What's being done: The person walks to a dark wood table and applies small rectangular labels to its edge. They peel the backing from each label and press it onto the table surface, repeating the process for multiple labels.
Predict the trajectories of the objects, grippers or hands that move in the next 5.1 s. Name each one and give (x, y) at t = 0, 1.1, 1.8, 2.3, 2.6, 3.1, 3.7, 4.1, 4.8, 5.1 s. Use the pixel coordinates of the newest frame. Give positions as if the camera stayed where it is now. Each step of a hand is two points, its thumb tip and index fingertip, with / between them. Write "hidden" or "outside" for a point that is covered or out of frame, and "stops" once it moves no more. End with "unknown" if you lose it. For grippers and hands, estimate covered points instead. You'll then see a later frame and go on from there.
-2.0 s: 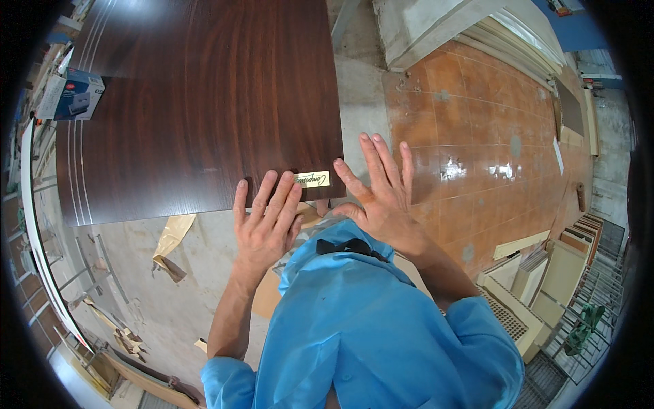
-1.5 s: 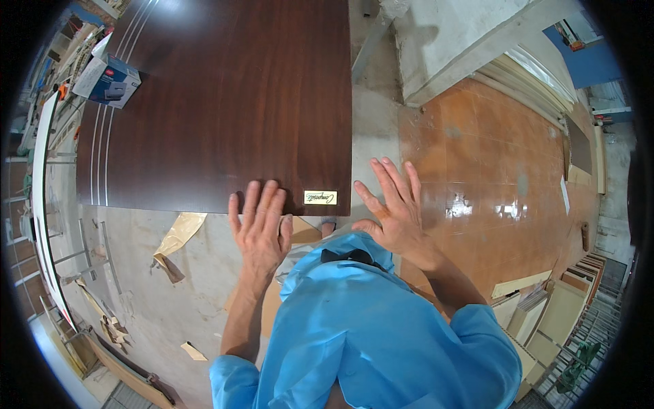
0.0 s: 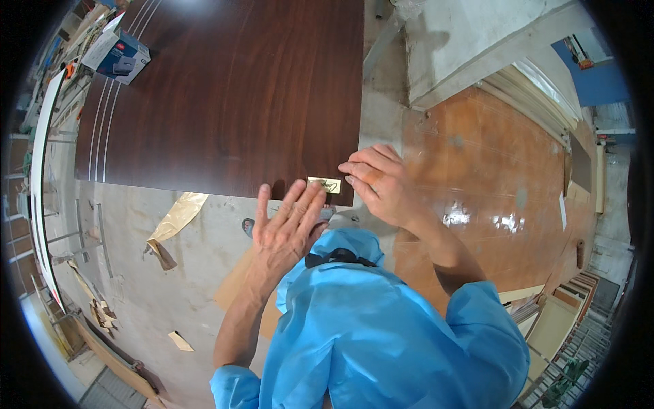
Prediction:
clear protective film: (325, 185) (325, 185) (325, 185) (325, 185) (325, 185) (325, 185) (325, 185) (326, 182) (314, 162) (340, 55)
left hand: (320, 224)/(320, 190) (300, 224)/(294, 196) (295, 223)/(296, 196) (294, 222)/(294, 196) (294, 223)/(295, 196) (296, 223)/(296, 197) (296, 225)/(296, 197) (297, 225)/(297, 197) (297, 225)/(292, 196) (344, 231)/(331, 191)
right hand: (352, 178)/(347, 170) (359, 199)/(355, 189) (354, 191)/(355, 186) (354, 191)/(353, 186) (353, 203)/(348, 193) (354, 199)/(350, 190) (345, 191)/(346, 183) (347, 190)/(346, 183) (316, 152)/(316, 157) (363, 62)/(366, 62)

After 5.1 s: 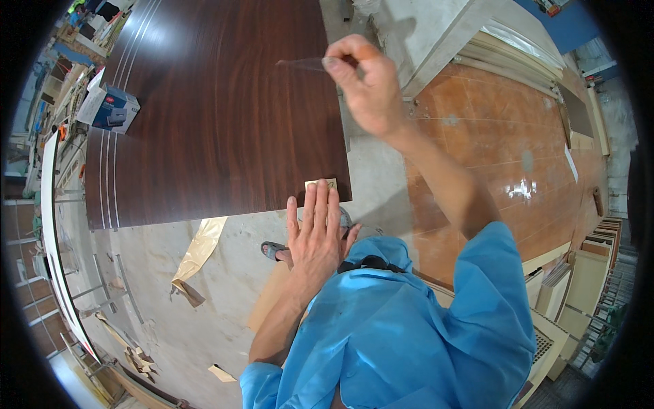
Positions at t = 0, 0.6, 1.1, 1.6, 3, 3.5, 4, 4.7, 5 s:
small blue cardboard box: (113, 109) (113, 109) (113, 109) (113, 109) (54, 177) (69, 107) (89, 47) outside outside
white paper slip: (92, 102) (92, 102) (92, 102) (92, 102) hidden (88, 111) (107, 53) outside outside
left hand: (352, 227)/(330, 192) (250, 228)/(231, 205) (302, 297)/(301, 300) (216, 295)/(218, 294) (75, 187)/(73, 167) (80, 113)/(82, 106) (96, 49)/(97, 46) outside outside
right hand: (325, 65)/(329, 65) (430, 152)/(428, 147) (363, 195)/(362, 192) (168, 256)/(168, 254) (69, 185)/(71, 184) (75, 106)/(77, 107) (95, 47)/(94, 48) outside outside

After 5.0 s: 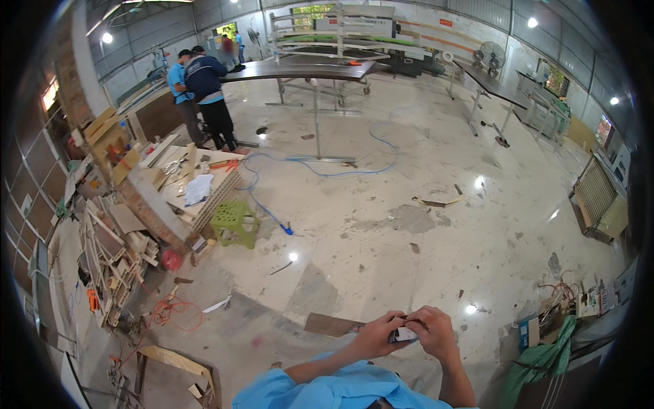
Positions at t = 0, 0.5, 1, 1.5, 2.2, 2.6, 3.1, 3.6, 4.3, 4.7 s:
small blue cardboard box: (401, 334) (467, 181) (473, 131) (494, 108) (500, 99) (507, 94) (507, 91) (508, 87) (507, 90) (503, 91)
small gold label: hidden (470, 179) (484, 122) (509, 136) (513, 127) (515, 123) (517, 118) (522, 116) (529, 111) (530, 114)
white paper slip: (407, 333) (462, 193) (471, 132) (493, 110) (499, 100) (507, 97) (507, 94) (509, 91) (506, 92) (501, 91)
left hand: (407, 344)/(406, 326) (462, 199)/(463, 190) (470, 144)/(468, 140) (491, 116)/(491, 112) (498, 104)/(497, 101) (505, 100)/(505, 97) (506, 96)/(506, 93) (507, 91)/(508, 89) (506, 92)/(506, 89) (504, 91)/(501, 88)
right hand: (413, 322)/(413, 319) (474, 176)/(471, 176) (490, 123)/(488, 123) (511, 135)/(510, 135) (514, 126)/(514, 127) (516, 144)/(515, 143) (518, 117)/(518, 119) (522, 115)/(523, 116) (530, 110)/(530, 112) (531, 114)/(530, 115)

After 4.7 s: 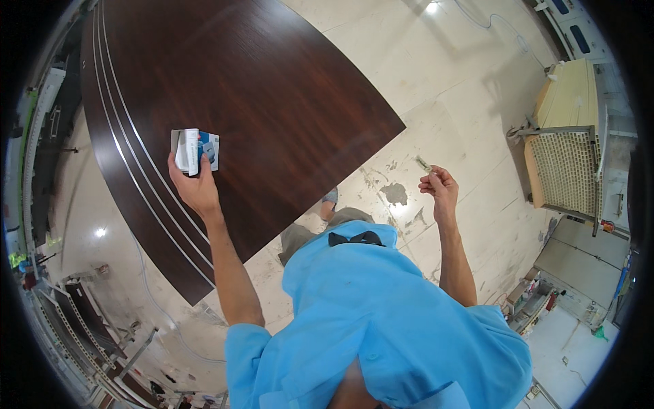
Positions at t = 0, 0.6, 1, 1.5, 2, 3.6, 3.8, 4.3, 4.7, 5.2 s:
small blue cardboard box: (196, 150) (187, 197) stops
small gold label: (424, 165) (411, 159) (418, 171) (422, 181) (404, 188) (332, 178) (330, 187) (365, 209) (363, 164) (363, 151)
white paper slip: (187, 150) (177, 169) stops
left hand: (202, 154)/(172, 153) (252, 202)/(221, 204) (340, 201)/(306, 187) (377, 161)/(370, 137) (354, 209)/(349, 186) (335, 180)/(322, 169) (338, 189)/(324, 179) (369, 210)/(357, 200) (367, 165)/(348, 162) (365, 147)/(347, 150)
right hand: (433, 174)/(429, 168) (419, 166)/(417, 161) (425, 177)/(423, 174) (427, 188)/(427, 183) (415, 193)/(411, 190) (348, 173)/(335, 174) (344, 178)/(331, 176) (378, 202)/(367, 200) (375, 152)/(363, 150) (368, 135)/(358, 138)

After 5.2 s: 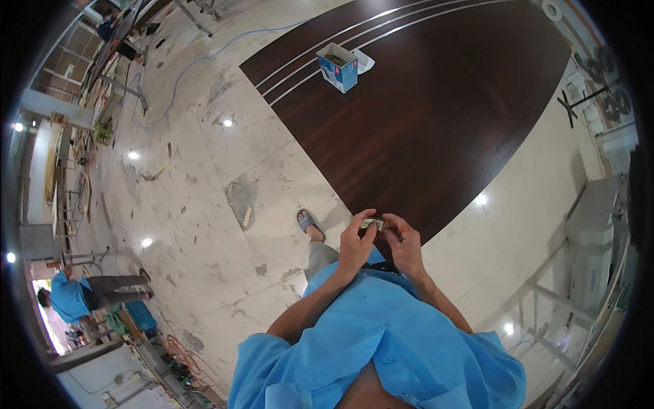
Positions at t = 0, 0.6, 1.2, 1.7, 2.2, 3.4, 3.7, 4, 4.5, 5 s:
small gold label: (372, 224) (392, 248) (385, 266) (378, 263) (385, 260) (383, 240) (375, 250) (376, 260) (378, 267) (386, 260)
left hand: (375, 226)/(373, 209) (393, 251)/(395, 238) (380, 269)/(383, 257) (378, 264)/(381, 253) (381, 261)/(387, 253) (388, 258)/(392, 247) (381, 264)/(383, 255) (375, 270)/(378, 264) (373, 275)/(376, 270) (340, 171)/(331, 151)
right hand: (387, 229)/(384, 219) (402, 252)/(397, 243) (386, 273)/(388, 258) (388, 267)/(383, 274) (393, 264)/(389, 273) (395, 252)/(395, 256) (389, 259)/(389, 264) (381, 270)/(381, 271) (379, 276)/(381, 274) (393, 273)/(394, 274)

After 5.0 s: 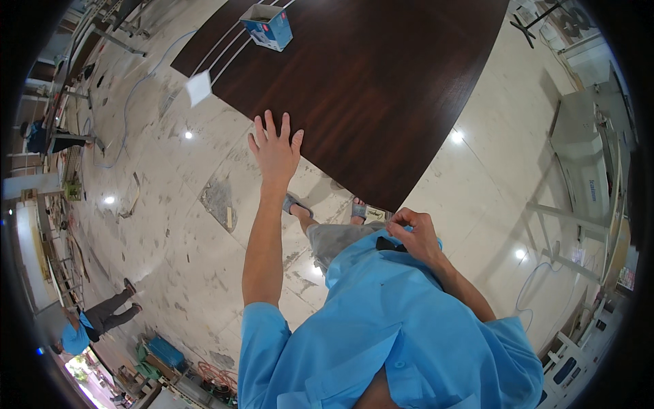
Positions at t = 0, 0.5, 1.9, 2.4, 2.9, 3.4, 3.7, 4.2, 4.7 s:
small gold label: (378, 214) (360, 204) (352, 209) (352, 217) (348, 221) (346, 213) (343, 211) (344, 205) (311, 205)
left hand: (299, 132)/(284, 115) (341, 192)/(338, 183) (357, 222)/(353, 215) (351, 225)/(351, 216) (353, 223)/(353, 213) (350, 215)/(349, 206) (347, 210)/(344, 204) (345, 210)/(338, 204) (307, 213)/(302, 209)
right hand: (391, 226)/(392, 227) (375, 210)/(378, 214) (361, 222)/(358, 215) (353, 224)/(351, 218) (359, 222)/(356, 216) (361, 215)/(357, 213) (358, 213)/(354, 213) (354, 209)/(352, 208) (323, 205)/(319, 206)

